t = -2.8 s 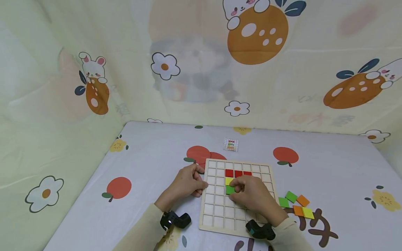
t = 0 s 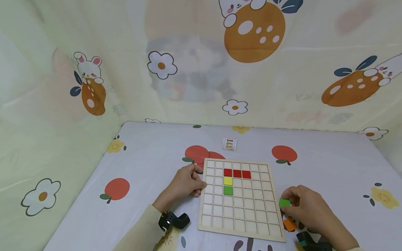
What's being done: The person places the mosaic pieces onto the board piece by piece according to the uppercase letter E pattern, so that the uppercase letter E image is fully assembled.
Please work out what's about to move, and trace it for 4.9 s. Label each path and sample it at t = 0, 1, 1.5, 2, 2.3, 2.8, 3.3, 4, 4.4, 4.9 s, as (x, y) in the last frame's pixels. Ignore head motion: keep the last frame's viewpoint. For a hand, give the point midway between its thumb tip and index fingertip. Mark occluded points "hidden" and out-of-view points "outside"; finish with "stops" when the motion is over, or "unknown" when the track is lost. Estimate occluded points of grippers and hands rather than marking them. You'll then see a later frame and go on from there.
green square mosaic tile: (285, 203) (276, 202) (265, 196) (245, 192) (239, 191) stops
right hand: (285, 201) (280, 202) (269, 197) (250, 192) (244, 191) (243, 192) (243, 191) (243, 191) (251, 187) (289, 185)

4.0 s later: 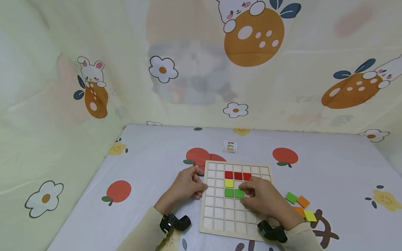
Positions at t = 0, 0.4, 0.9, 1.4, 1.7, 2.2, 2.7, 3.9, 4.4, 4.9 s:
green square mosaic tile: (291, 198) (291, 198) (290, 197) (289, 196) (288, 196) (278, 192) (275, 195) (257, 193) (250, 195) (248, 194)
right hand: (244, 194) (252, 189) (290, 187) (290, 194) (288, 194) (282, 188) (279, 194) (262, 190) (255, 190) (254, 193)

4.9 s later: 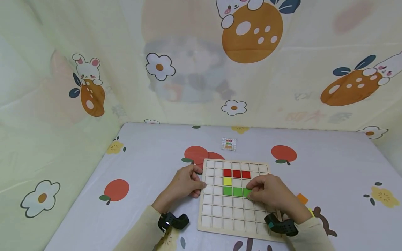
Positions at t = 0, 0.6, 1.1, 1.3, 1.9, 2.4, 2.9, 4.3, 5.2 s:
yellow square mosaic tile: (311, 212) (311, 212) (311, 212) (311, 212) (309, 215) (310, 217) (309, 220) (244, 203) (229, 200)
right hand: (253, 191) (252, 188) (288, 186) (301, 198) (306, 213) (308, 214) (310, 216) (249, 204) (235, 201)

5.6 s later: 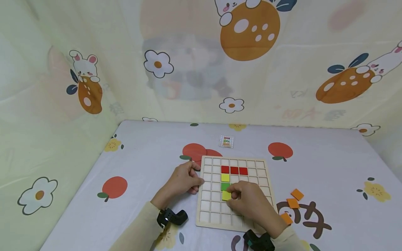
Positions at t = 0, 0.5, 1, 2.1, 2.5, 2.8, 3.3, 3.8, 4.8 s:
right hand: (232, 196) (232, 197) (232, 197) (278, 187) (297, 188) (297, 190) (296, 188) (297, 188) (303, 193)

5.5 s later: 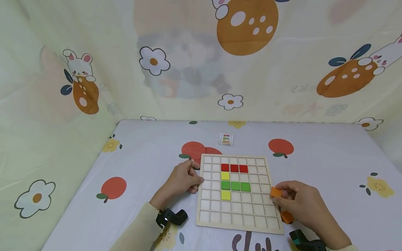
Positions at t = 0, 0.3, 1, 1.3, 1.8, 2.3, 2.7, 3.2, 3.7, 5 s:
orange square mosaic tile: (276, 192) (259, 199) (233, 205) (228, 205) stops
right hand: (278, 193) (263, 199) (238, 205) (233, 206) (232, 206) (231, 206) (231, 206) (233, 204) (262, 198) (297, 201)

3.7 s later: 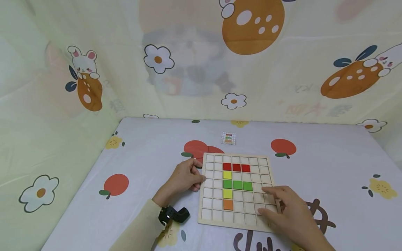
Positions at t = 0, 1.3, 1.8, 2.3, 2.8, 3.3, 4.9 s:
orange square mosaic tile: hidden (298, 205) (300, 206) (301, 208) (282, 200) (253, 205) (239, 206)
right hand: (264, 197) (299, 202) (302, 202) (303, 206) (285, 200) (258, 204) (246, 205)

